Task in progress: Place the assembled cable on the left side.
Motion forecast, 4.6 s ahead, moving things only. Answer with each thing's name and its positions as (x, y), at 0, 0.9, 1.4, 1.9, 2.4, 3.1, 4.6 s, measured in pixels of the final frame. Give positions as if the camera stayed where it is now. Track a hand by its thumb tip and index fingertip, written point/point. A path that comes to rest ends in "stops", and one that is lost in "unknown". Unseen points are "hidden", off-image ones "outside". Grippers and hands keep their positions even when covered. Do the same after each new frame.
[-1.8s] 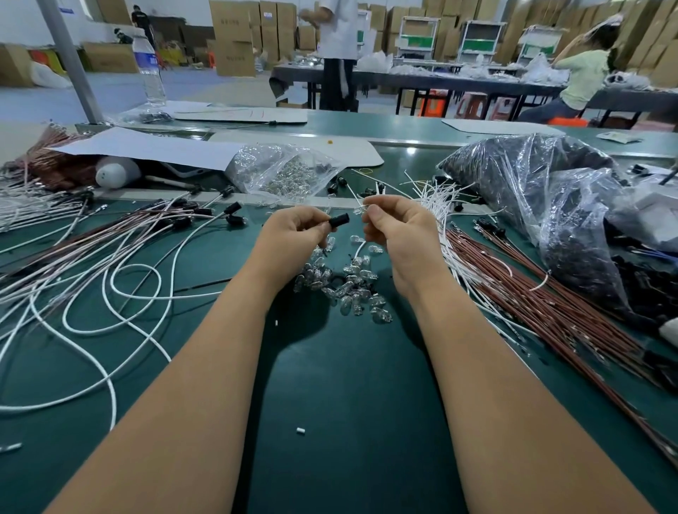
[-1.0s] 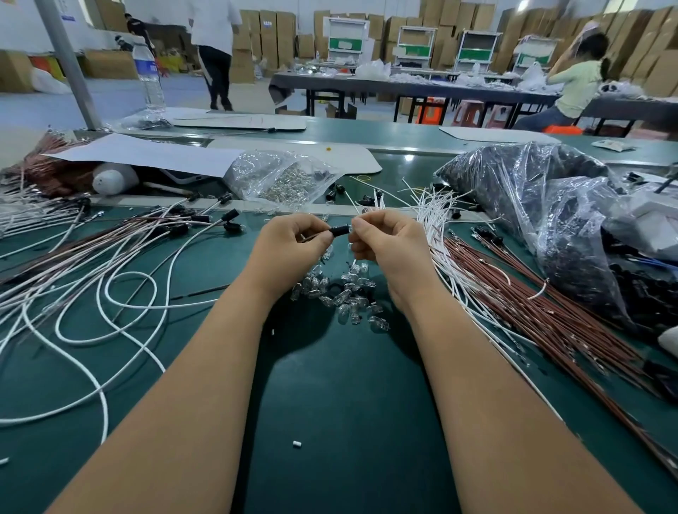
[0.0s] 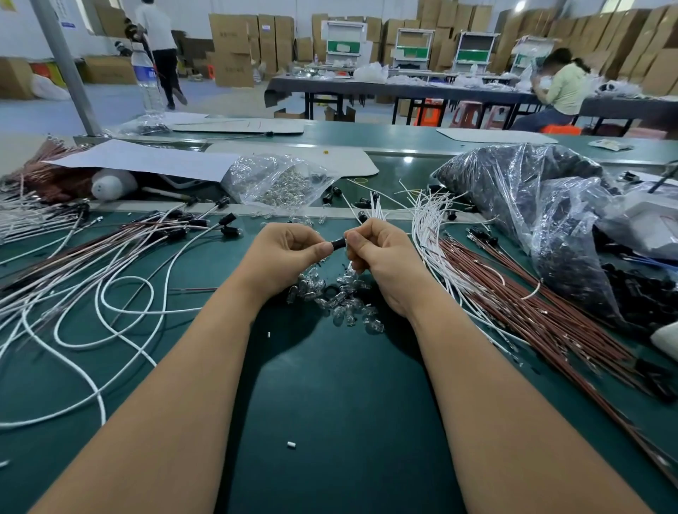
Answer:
black socket with attached cable: (338, 244) (313, 215) (340, 222) (348, 230) (349, 231) (346, 232) (339, 230)
left hand: (333, 247)/(329, 255) (311, 224)/(323, 226) (326, 232)/(334, 231) (331, 236)/(334, 238) (328, 237)/(331, 239) (333, 238)/(336, 237) (330, 236)/(330, 236)
right hand: (347, 236)/(349, 244) (353, 222)/(347, 219) (336, 229)/(332, 223) (343, 232)/(342, 240) (338, 234)/(339, 242) (336, 234)/(338, 244) (359, 221)/(351, 218)

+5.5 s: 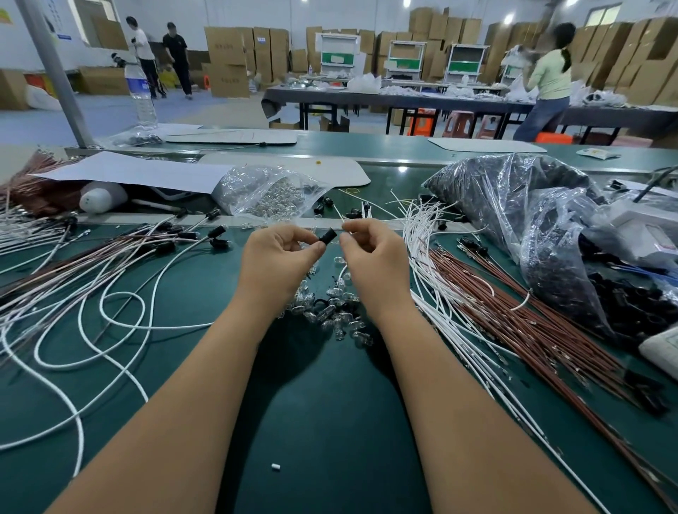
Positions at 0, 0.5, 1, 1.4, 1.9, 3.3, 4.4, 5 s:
black socket with attached cable: (328, 236) (327, 242) (328, 246) (327, 249) (326, 250) (320, 242) (321, 250) (318, 252)
left hand: (323, 243)/(318, 245) (316, 248)/(321, 247) (318, 249)/(321, 248) (316, 249)/(319, 251) (315, 251)/(318, 250) (307, 239)/(314, 246) (311, 249)/(313, 254) (311, 251)/(313, 256)
right hand: (342, 234)/(337, 228) (346, 230)/(345, 232) (346, 237)/(345, 241) (340, 241)/(341, 246) (337, 243)/(338, 251) (339, 234)/(339, 236) (334, 243)/(334, 248) (330, 250)/(329, 255)

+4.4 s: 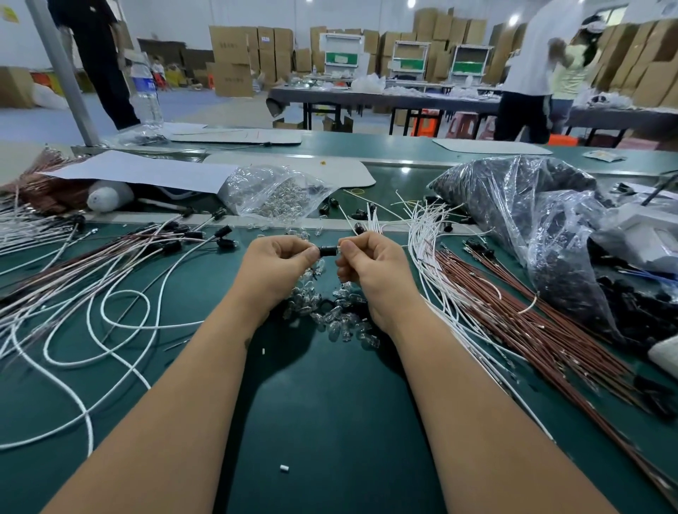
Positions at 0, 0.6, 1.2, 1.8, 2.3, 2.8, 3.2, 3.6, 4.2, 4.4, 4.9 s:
black socket with attached cable: (328, 251) (326, 253) (325, 241) (331, 247) (329, 248) (330, 250) (331, 252) (322, 243) (294, 220) (273, 211) (305, 229)
small clear bulb: hidden hidden (351, 238) (344, 246) (344, 246) (342, 249) (346, 244) (349, 239) (363, 230) hidden hidden
left hand: (318, 250)/(320, 255) (318, 252)/(320, 257) (315, 242)/(318, 245) (321, 245)/(324, 250) (320, 243)/(327, 257) (322, 245)/(324, 253) (322, 248)/(323, 256) (312, 243)/(318, 251) (295, 228)/(298, 222) (269, 223)/(279, 218) (294, 231)/(300, 234)
right hand: (342, 244)/(341, 249) (337, 251)/(337, 256) (356, 240)/(354, 236) (346, 239)/(345, 243) (349, 242)/(347, 242) (345, 245)/(343, 247) (342, 248)/(342, 251) (354, 238)/(351, 238) (355, 245)/(355, 220) (316, 275)/(305, 267) (310, 285)/(304, 286)

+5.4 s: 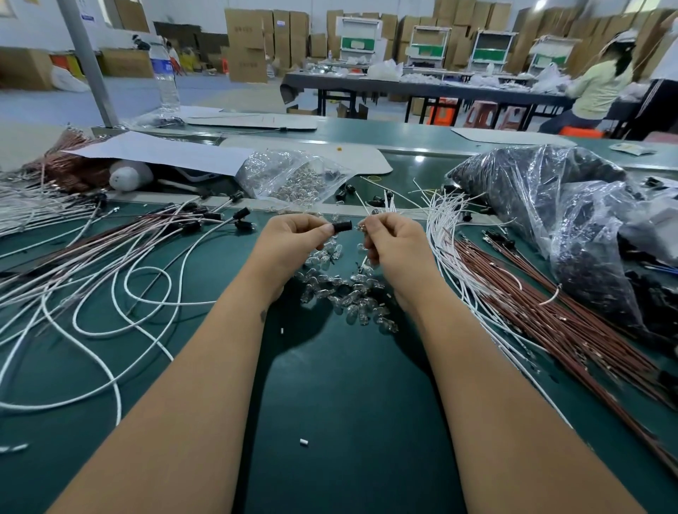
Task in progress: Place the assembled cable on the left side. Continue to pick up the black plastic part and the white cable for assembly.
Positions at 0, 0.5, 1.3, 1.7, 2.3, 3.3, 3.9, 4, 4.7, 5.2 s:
black socket with attached cable: (342, 226) (349, 233) (352, 237) (347, 222) (276, 137) (173, 195) stops
white cable: hidden hidden hidden hidden hidden hidden (388, 207) (399, 207) (487, 279) (489, 279)
left hand: (330, 226)/(335, 232) (338, 232)/(340, 236) (345, 235)/(345, 238) (341, 223)/(345, 228) (223, 134)/(227, 154) (333, 237)/(334, 213) (332, 212)/(348, 206) (327, 216)/(338, 215) (315, 209)/(315, 234) (318, 217)/(327, 229)
right hand: (368, 219)/(358, 231) (365, 217)/(362, 232) (359, 223)/(365, 239) (356, 216)/(355, 219) (392, 216)/(393, 204) (435, 240)/(432, 234) (437, 211)/(426, 205) (460, 214)/(450, 203) (397, 217)/(391, 221) (392, 206)/(391, 206)

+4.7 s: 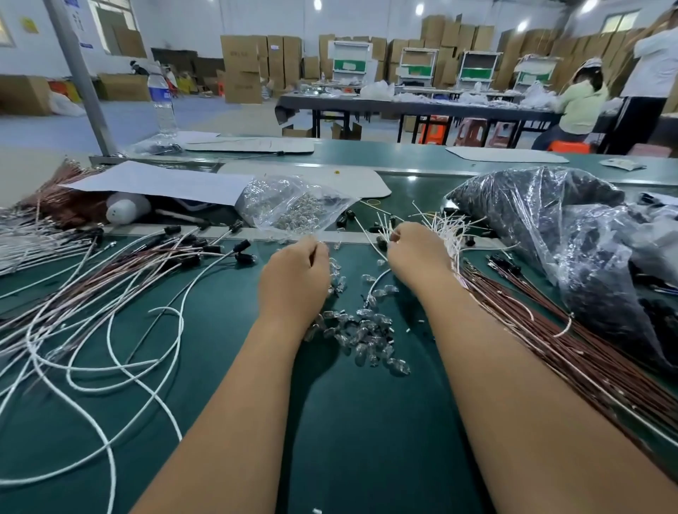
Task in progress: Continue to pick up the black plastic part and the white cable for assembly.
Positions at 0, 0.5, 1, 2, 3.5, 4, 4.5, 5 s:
white cable: (498, 313) (500, 312) (501, 320) (503, 329) (322, 247) (330, 245) (324, 257) (236, 278)
black plastic socket: hidden (392, 228) (341, 244) (347, 260) (388, 256) (378, 252) (353, 264) (353, 266)
left hand: (319, 242)/(318, 268) (322, 250)/(330, 262) (338, 254)/(343, 240) (340, 261)/(346, 249) (242, 237)/(239, 239) (289, 237)/(298, 229) (307, 252)/(319, 239) (335, 265)/(341, 262)
right hand: (401, 246)/(394, 249) (394, 234)/(393, 233) (345, 255)/(350, 250) (369, 259)/(364, 260) (402, 262)/(392, 252) (389, 257)/(381, 253) (363, 267)/(356, 259) (361, 268)/(352, 264)

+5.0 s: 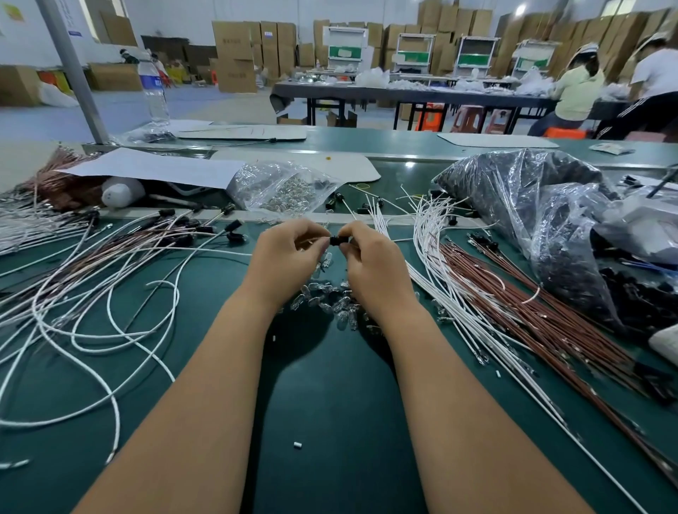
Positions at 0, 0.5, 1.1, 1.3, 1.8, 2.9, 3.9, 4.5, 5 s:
white cable: (228, 252) (224, 256) (225, 260) (226, 262) (225, 266) (221, 275) (216, 279) (203, 270) (203, 280)
black plastic socket: (338, 241) (330, 234) (333, 236) (338, 237) (331, 236) (335, 237) (342, 230) (311, 210) (320, 215)
left hand: (321, 240)/(327, 237) (315, 235)/(321, 227) (320, 237)/(323, 235) (325, 237)/(329, 235) (317, 237)/(321, 238) (330, 236)/(330, 235) (332, 231)/(338, 229) (310, 213)/(312, 209) (308, 225)/(319, 222)
right hand: (345, 243)/(337, 239) (355, 233)/(348, 229) (357, 221)/(354, 236) (354, 222)/(353, 240) (351, 234)/(343, 227) (344, 228)/(340, 227) (421, 210)/(405, 211) (470, 252)/(467, 252) (476, 222)/(472, 217)

